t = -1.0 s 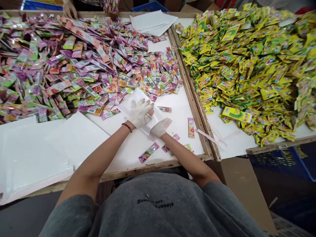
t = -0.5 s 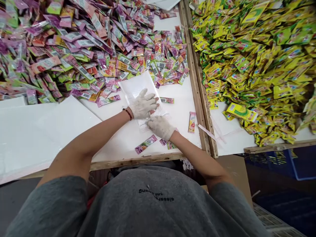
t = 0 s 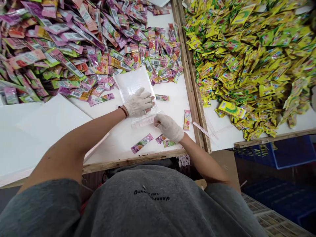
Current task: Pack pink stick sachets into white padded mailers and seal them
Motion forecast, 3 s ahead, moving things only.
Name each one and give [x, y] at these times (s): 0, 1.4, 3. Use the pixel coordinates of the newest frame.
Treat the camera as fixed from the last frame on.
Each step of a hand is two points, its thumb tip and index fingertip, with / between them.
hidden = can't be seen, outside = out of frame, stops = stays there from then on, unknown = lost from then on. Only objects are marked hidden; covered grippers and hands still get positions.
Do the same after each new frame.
thin pink peel-off strip: [145, 121] hidden [198, 126]
left hand: [150, 109]/[153, 109] [131, 121]/[132, 121] [140, 113]/[137, 115]
right hand: [157, 123]/[153, 125] [157, 111]/[155, 112] [189, 135]/[187, 134]

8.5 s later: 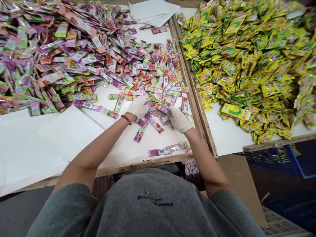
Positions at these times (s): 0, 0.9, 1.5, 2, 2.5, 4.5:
bunch of pink stick sachets: [156, 111] [157, 110] [147, 121] [155, 123] [158, 118] [146, 108]
left hand: [151, 107]/[151, 103] [142, 110]/[147, 108] [135, 122]/[136, 118] [139, 132]/[137, 129] [133, 120]/[129, 118] [128, 115]/[132, 109]
right hand: [168, 115]/[164, 113] [172, 116]/[168, 111] [156, 129]/[155, 126] [172, 126]/[174, 123] [185, 126]/[187, 121] [158, 108]/[156, 105]

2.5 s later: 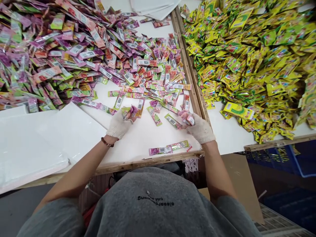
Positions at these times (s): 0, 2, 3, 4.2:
bunch of pink stick sachets: [158, 116] [146, 106] [156, 134] [168, 125]
left hand: [133, 118]/[129, 116] [127, 113]/[131, 106] [142, 142]/[144, 141] [162, 134]/[163, 134]
right hand: [186, 125]/[188, 119] [158, 106]/[156, 103] [168, 128]/[166, 125] [173, 120]/[171, 114]

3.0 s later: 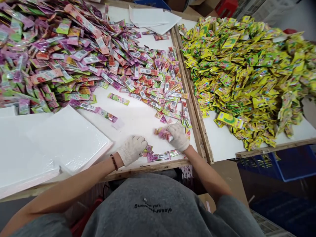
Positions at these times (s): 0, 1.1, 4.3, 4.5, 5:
bunch of pink stick sachets: [156, 140] [167, 132] [152, 140] [155, 135] [155, 136]
left hand: [141, 149]/[143, 148] [161, 141]/[162, 141] unknown
right hand: [167, 135]/[165, 131] [172, 127]/[170, 121] [155, 145]/[151, 137] [154, 141]/[152, 132] [151, 140]/[151, 130]

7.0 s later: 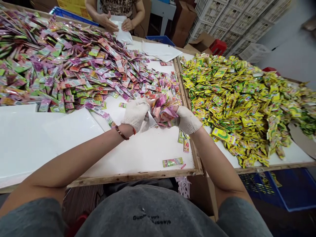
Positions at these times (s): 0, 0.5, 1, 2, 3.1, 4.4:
white padded mailer: hidden [164, 102] [152, 131] [148, 124] [149, 128] [151, 131]
thin pink peel-off strip: hidden hidden hidden [147, 151] [200, 148] [200, 148]

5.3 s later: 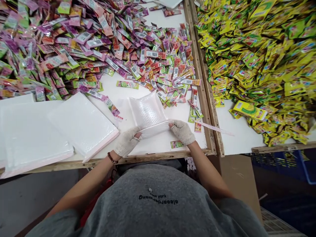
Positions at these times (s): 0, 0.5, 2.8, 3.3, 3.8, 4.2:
bunch of pink stick sachets: hidden hidden [170, 76] [151, 82] [159, 96] [157, 101]
left hand: [140, 133]/[143, 129] [142, 131]/[139, 134] unknown
right hand: [170, 124]/[173, 130] [166, 125]/[168, 129] [152, 110]/[150, 106] [151, 89]/[157, 80] [171, 101]/[172, 88] [170, 108]/[171, 99]

